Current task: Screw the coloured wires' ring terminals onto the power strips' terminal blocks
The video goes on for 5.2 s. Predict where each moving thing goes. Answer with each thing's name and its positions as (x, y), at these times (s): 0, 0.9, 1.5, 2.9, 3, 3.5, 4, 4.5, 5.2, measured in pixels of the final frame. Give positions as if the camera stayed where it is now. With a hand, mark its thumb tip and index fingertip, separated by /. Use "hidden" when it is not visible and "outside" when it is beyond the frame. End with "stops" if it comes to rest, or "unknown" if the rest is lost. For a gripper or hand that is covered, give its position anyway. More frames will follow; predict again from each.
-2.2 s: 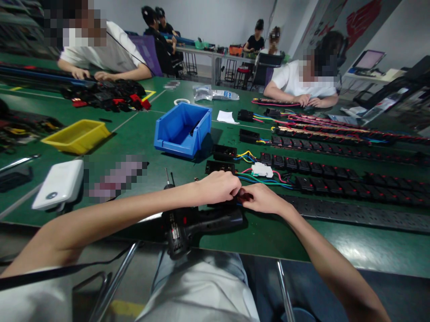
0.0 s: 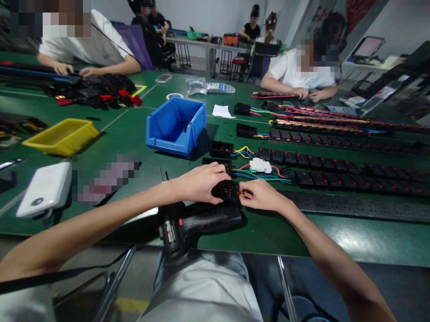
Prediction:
black terminal block housing: (224, 191) (225, 192) (223, 192) (219, 190) (219, 190) (219, 195) (218, 201) (218, 201) (218, 196)
left hand: (222, 199)/(229, 183) (225, 200)/(235, 184) (230, 199)/(230, 193) (223, 166)/(226, 161) (224, 167)/(227, 164) (223, 181)/(234, 182) (232, 192)/(234, 197) (236, 189)/(235, 195) (224, 184)/(225, 185)

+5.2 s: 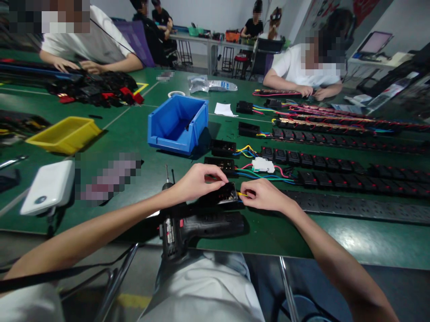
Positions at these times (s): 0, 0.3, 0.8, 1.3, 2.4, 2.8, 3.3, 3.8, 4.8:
black terminal block housing: (220, 196) (221, 196) (222, 205) (225, 203) (219, 198) (222, 200) (219, 194) (219, 192) (223, 196)
left hand: (226, 184)/(228, 185) (225, 190)/(230, 188) (231, 187)/(232, 189) (226, 186)/(228, 188) (218, 185)/(216, 186) (225, 192)/(232, 193) (228, 184)/(236, 187) (231, 183)/(237, 184) (236, 186)/(243, 188)

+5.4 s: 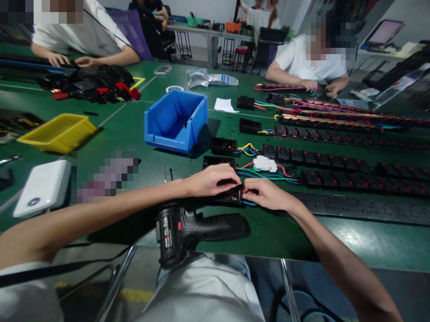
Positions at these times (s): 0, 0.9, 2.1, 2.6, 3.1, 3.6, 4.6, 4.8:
left hand: (235, 187)/(240, 186) (235, 196)/(239, 196) (230, 188)/(233, 193) (232, 190)/(234, 191) (236, 187)/(239, 191) (234, 191)/(235, 191) (231, 195)/(235, 193) (230, 190)/(234, 193)

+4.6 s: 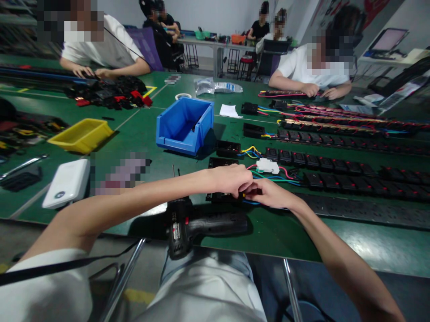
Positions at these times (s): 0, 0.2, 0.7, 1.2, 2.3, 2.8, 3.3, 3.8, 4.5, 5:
black terminal block housing: (225, 197) (225, 196) (228, 193) (228, 195) (229, 188) stops
left hand: (235, 194)/(239, 192) (234, 188)/(238, 191) (234, 205)/(239, 187) (230, 204)/(239, 194) (230, 196)/(239, 188) stops

